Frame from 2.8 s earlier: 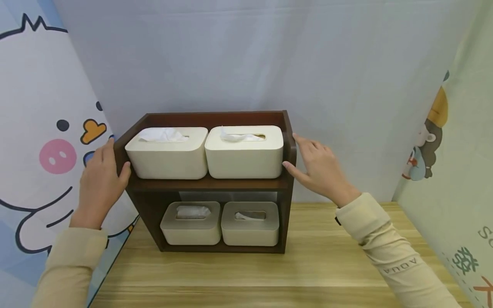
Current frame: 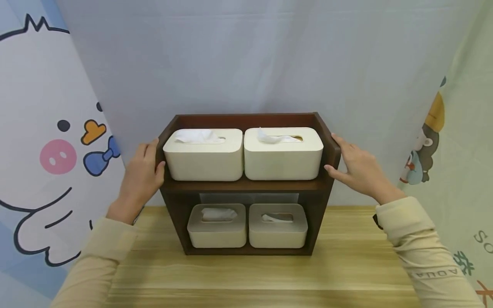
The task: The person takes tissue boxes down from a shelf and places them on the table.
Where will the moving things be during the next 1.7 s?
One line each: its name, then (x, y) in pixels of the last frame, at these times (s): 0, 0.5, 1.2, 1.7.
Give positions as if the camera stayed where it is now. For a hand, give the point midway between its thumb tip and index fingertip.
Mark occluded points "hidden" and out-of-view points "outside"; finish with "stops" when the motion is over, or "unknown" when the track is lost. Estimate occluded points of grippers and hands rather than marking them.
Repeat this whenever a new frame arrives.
left hand: (162, 150) (169, 151) (171, 140) (173, 138)
right hand: (321, 151) (327, 151) (325, 147) (300, 132)

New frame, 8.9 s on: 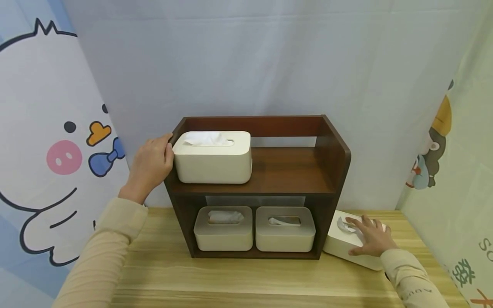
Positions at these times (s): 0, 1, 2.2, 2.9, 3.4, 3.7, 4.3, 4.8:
cream tissue box: (356, 240) (358, 227) (362, 232) stops
right hand: (338, 231) (347, 219) (355, 166) (345, 132) (309, 131) (287, 135) (245, 146) (228, 148)

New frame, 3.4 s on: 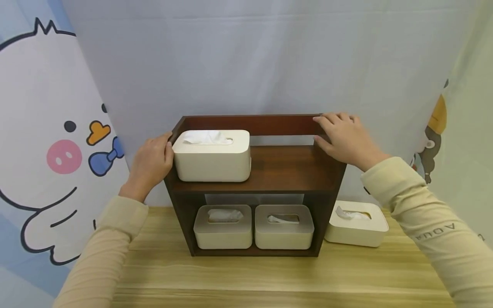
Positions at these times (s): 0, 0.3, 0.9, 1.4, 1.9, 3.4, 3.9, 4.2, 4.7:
cream tissue box: (212, 155) (212, 155) (212, 155) (212, 155) (213, 155) (216, 156) (225, 151) (235, 143) (264, 125)
right hand: (307, 130) (286, 134) (244, 144) (228, 147) (219, 149) (215, 150) (224, 145) (234, 139) (261, 120)

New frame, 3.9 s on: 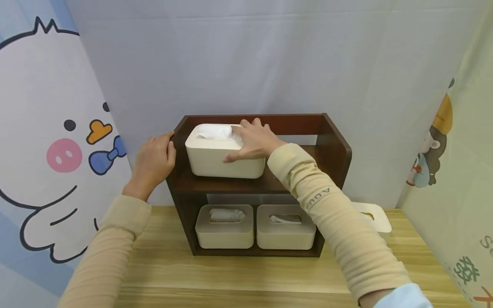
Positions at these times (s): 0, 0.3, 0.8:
cream tissue box: (226, 151) (235, 143) (266, 124)
right hand: (225, 145) (234, 138) (262, 119)

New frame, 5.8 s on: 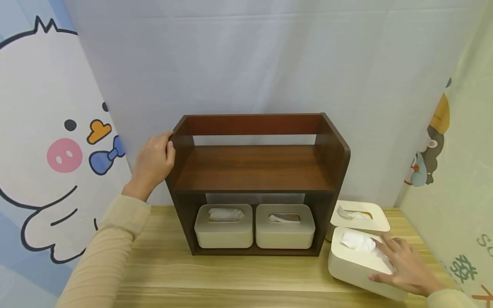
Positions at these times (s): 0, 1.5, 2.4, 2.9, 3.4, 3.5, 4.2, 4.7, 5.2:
right hand: (361, 251) (363, 252) (333, 240) (303, 250) (283, 241) (281, 237) (279, 220) stops

